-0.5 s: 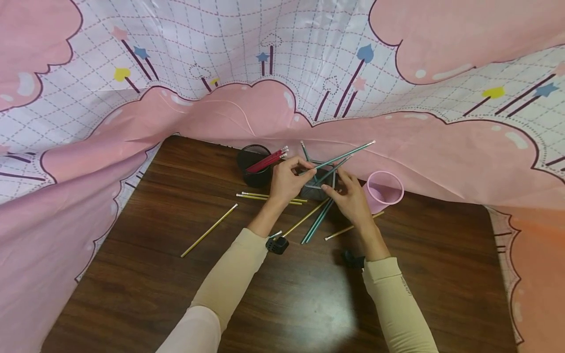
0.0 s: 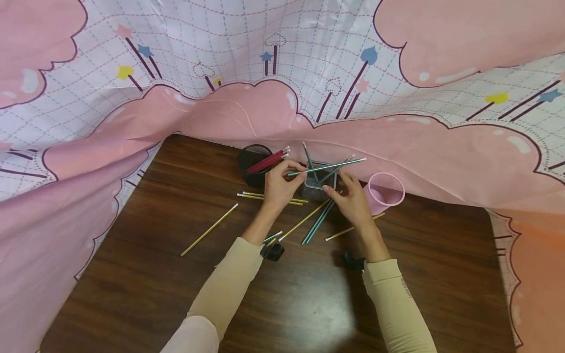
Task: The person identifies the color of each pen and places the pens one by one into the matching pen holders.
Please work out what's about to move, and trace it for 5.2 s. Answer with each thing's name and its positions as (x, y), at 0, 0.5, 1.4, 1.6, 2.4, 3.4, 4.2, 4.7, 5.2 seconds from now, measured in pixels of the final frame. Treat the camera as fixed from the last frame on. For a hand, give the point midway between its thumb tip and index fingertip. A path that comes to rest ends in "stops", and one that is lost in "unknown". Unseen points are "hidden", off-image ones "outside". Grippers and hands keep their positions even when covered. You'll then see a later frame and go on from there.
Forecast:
teal pencil: (326, 167) (303, 165) (305, 178) stops
teal pencil: (269, 237) (269, 237) (269, 237) (269, 237) (269, 237) (269, 237) (269, 237) (255, 246) (252, 246)
left hand: (308, 171) (289, 162) (286, 157) (279, 161) (259, 182) (248, 210) (253, 226) (261, 241) (261, 243)

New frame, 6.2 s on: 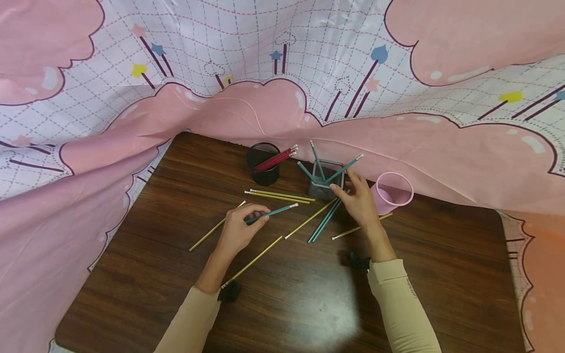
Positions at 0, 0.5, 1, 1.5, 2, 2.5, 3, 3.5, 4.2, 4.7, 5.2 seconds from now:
teal pencil: (268, 214) (296, 181) (308, 169) (314, 165) (322, 155) (331, 152) (342, 174) stops
left hand: (274, 214) (298, 183) (309, 173) (320, 161) (329, 150) (336, 147) (337, 148) (333, 155) (323, 178) (321, 176) (323, 171)
right hand: (340, 174) (340, 174) (341, 174) (341, 174) (340, 175) (340, 176) (340, 174) (341, 175) (345, 186) (345, 192) (347, 201)

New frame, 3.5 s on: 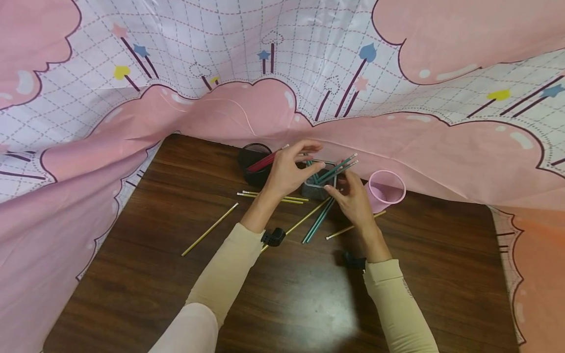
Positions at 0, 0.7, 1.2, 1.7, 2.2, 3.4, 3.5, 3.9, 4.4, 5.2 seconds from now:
teal pencil: (321, 219) (321, 219) (321, 219) (321, 219) (321, 219) (324, 225) (324, 226) (322, 223) (327, 217) (338, 206)
left hand: (325, 155) (315, 179) (313, 177) stops
right hand: (334, 175) (338, 186) (338, 192) (340, 201) (340, 203) (338, 222) (338, 223) (338, 223) (343, 218) (357, 208)

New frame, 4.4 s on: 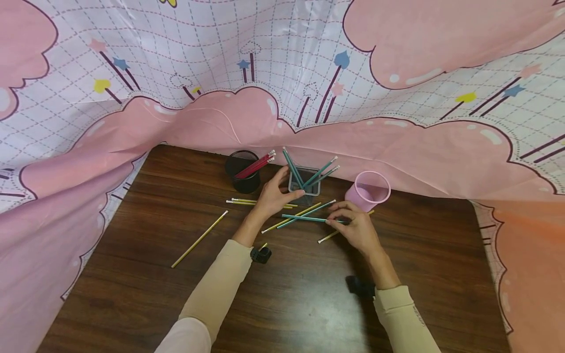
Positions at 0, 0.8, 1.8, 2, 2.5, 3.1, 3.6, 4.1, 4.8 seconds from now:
teal pencil: (315, 220) (324, 208) (331, 177) (329, 178) (330, 182) (322, 183) stops
right hand: (331, 220) (343, 209) (348, 179) (348, 179) (342, 173) (343, 172) (344, 180) (341, 186) (334, 199)

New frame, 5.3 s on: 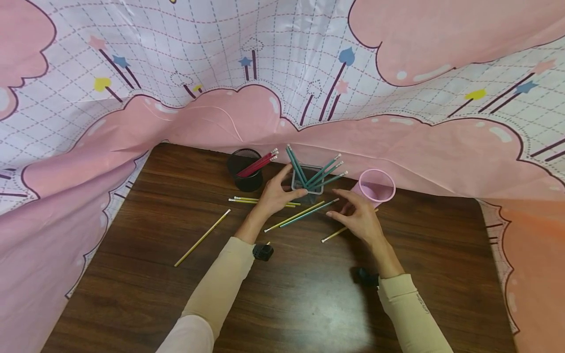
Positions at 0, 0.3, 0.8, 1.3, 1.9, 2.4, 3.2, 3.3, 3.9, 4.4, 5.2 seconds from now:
teal pencil: (309, 213) (309, 213) (309, 213) (306, 218) (306, 221) (304, 219) (317, 211) (320, 212) (329, 203) (337, 193) (344, 180)
right hand: (333, 202) (332, 204) (328, 204) (330, 211) (330, 213) (329, 217) (338, 210) (340, 209) (354, 199) (364, 190) (367, 178)

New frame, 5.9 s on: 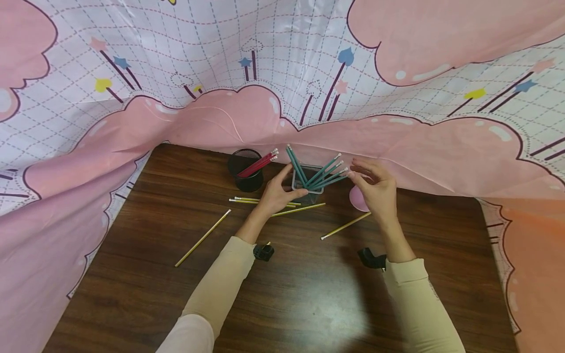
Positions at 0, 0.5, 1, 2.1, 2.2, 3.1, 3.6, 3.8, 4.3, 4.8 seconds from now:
pink round pen holder: (365, 194) (365, 194) (365, 194) (376, 191) (377, 191) (373, 194) stops
left hand: (303, 176) (304, 176) (298, 175) (286, 186) (284, 187) (261, 194) (247, 199) (236, 202) (224, 205) (225, 211)
right hand: (353, 169) (364, 168) (384, 170) (383, 180) (383, 181) (378, 188) stops

